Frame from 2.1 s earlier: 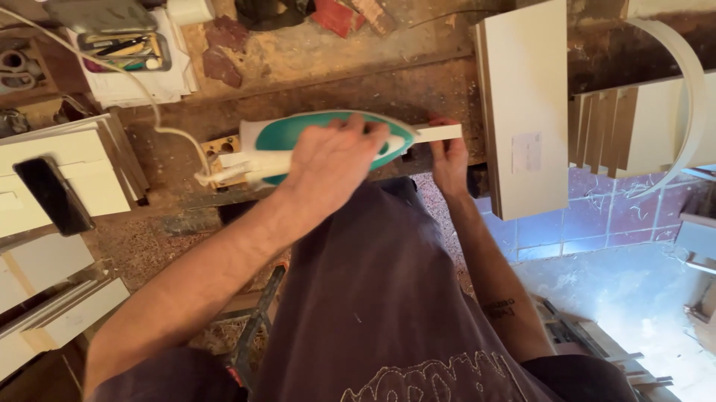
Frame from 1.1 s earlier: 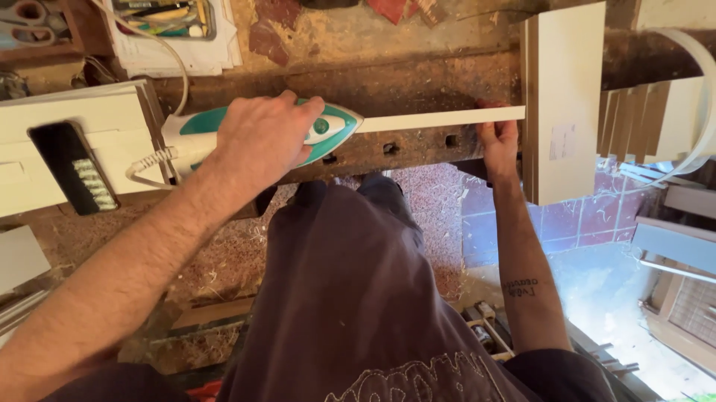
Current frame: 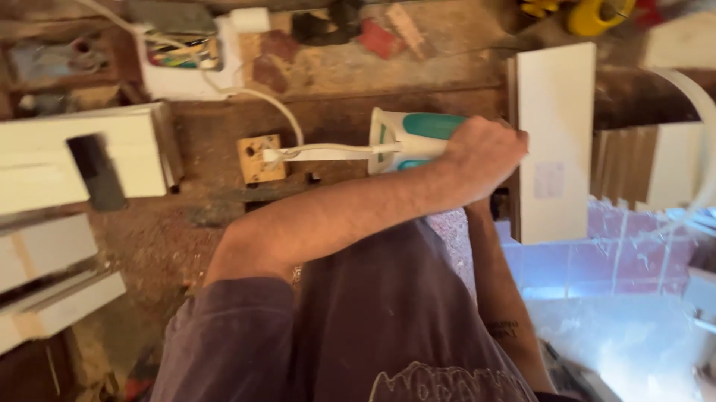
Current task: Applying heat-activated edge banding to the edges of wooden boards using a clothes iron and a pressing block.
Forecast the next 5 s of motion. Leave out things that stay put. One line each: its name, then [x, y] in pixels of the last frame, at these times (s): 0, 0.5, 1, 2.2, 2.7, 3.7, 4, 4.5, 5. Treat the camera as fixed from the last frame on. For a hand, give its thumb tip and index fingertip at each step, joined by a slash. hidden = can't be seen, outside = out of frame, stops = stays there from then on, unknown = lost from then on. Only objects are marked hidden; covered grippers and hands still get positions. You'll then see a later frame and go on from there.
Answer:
teal and white clothes iron: [442, 143] [263, 158] [196, 151] [177, 153] stops
white edge-banded board: [386, 151] [383, 149] [400, 144] [407, 143] [396, 144] [388, 151] [386, 152] [388, 145] [384, 145]
small wooden pressing block with holes: [261, 159] [261, 159] [261, 159] [254, 158] [264, 197] [502, 152] [445, 153] [272, 208] [297, 196]
left hand: [497, 143]/[506, 149] [293, 161]/[303, 149] [183, 163]/[161, 146] [253, 195]/[224, 156] [258, 230]/[240, 164] [490, 172]/[532, 109] [452, 148]/[464, 124] [281, 226]/[264, 143] [305, 217]/[296, 161]
right hand: [455, 151]/[461, 137] [461, 149]/[466, 138] [464, 150]/[473, 135] [471, 145]/[471, 133] [464, 143]/[468, 130] [473, 146]/[476, 139] [478, 147]/[479, 137] [468, 134]/[464, 129] [456, 134]/[455, 129]

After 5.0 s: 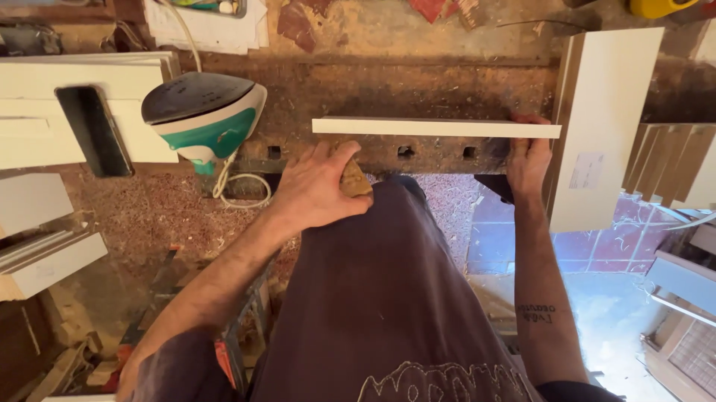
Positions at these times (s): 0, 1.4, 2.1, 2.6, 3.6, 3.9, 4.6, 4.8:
small wooden pressing block with holes: [348, 179] [306, 149] [563, 142] [352, 146] [287, 141] stops
left hand: [366, 204]/[356, 142] [310, 176]/[322, 99] [548, 161]/[613, 106] [371, 139]/[377, 116] [107, 267]/[226, 187] [244, 290]/[259, 169] [402, 171]/[355, 128] [360, 171]/[318, 149]
right hand: [519, 123]/[520, 117] [532, 124]/[532, 116] [535, 131]/[535, 116] [533, 130]/[531, 120] [510, 126]/[512, 118] [520, 132]/[522, 121] [523, 130]/[525, 118] [531, 131]/[536, 119]

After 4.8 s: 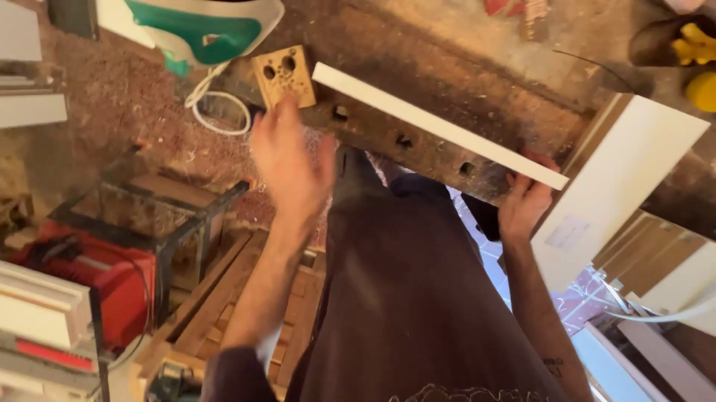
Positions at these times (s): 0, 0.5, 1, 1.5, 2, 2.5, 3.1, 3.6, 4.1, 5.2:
white edge-banded board: [440, 126] [431, 129] [432, 136] [435, 130] [433, 127] [433, 128] [432, 124] [441, 128] [439, 121] [356, 340]
left hand: [338, 146]/[298, 105] [307, 215]/[312, 209] [326, 123]/[324, 90] [358, 159]/[374, 128] [329, 140]/[331, 106] [286, 166]/[274, 175] [426, 78]/[390, 51] [419, 77]/[388, 69] [322, 23]/outside outside
right hand: [527, 170]/[537, 159] [521, 162]/[526, 151] [527, 154]/[528, 145] [509, 155]/[516, 147] [514, 154]/[519, 148] [517, 156]/[521, 149] [521, 166]/[522, 155] [535, 164]/[533, 154] [524, 166]/[528, 166] [630, 280]/[626, 219]

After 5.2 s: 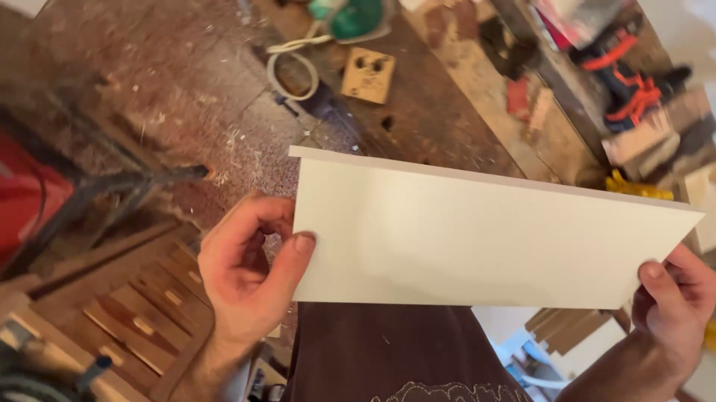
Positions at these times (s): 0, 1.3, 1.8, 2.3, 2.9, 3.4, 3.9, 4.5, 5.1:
teal and white clothes iron: [354, 17] [354, 17] [354, 17] [354, 17] [354, 17] [491, 16] [522, 140] [567, 191] [490, 98]
white edge-banded board: [481, 237] outside outside [485, 169] [528, 164] [538, 167] [558, 184] [528, 166] [541, 170]
left hand: [305, 230]/[298, 220] outside outside [395, 105]/[400, 89] [440, 51]/[425, 26] [550, 53]/[574, 11] [576, 192]/[597, 177] [614, 234]/[636, 229] [543, 139]/[557, 117]
right hand: [654, 268]/[652, 233] outside outside/[37, 141] [532, 225]/[551, 213] [565, 207]/[584, 205] [578, 217]/[585, 216] [583, 221]/[592, 218] [557, 216]/[566, 213] [574, 213]/[584, 210]

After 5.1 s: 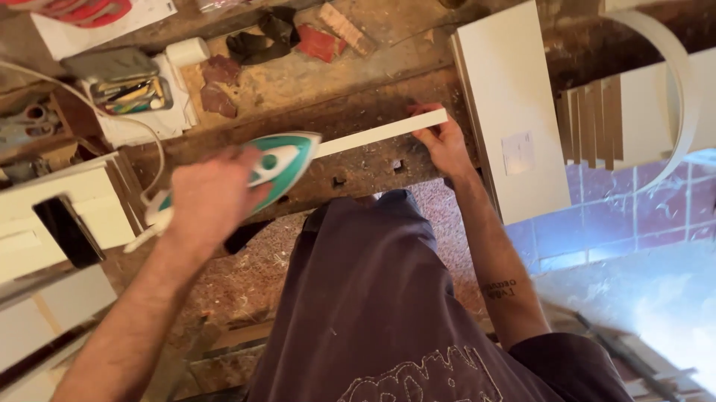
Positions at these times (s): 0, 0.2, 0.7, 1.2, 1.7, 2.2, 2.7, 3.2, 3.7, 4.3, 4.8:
teal and white clothes iron: [237, 181] [178, 187] [113, 185] [129, 207] [133, 211] [133, 211] [133, 211] [133, 211] [133, 211] hidden hidden
white edge-banded board: [341, 144] [339, 144] [341, 136] [338, 137] [339, 140] [330, 146] [338, 150] [367, 149] [232, 369] outside outside
small wooden pressing block with holes: [229, 197] [229, 197] [229, 197] [229, 197] [255, 214] [370, 154] [249, 197] [229, 210] [201, 282] hidden hidden
left hand: [266, 191]/[252, 166] [178, 200]/[140, 180] [107, 207]/[62, 216] [133, 232]/[85, 248] [266, 239]/[223, 189] [373, 172]/[375, 110] [262, 217]/[240, 166] [246, 218]/[195, 186] outside outside outside
right hand: [410, 126]/[413, 111] [413, 127]/[416, 112] [406, 129]/[410, 111] [403, 127]/[408, 111] [407, 126]/[411, 115] [410, 124]/[414, 111] [409, 126]/[412, 112] [448, 143]/[452, 123] [231, 290]/[218, 270] outside outside

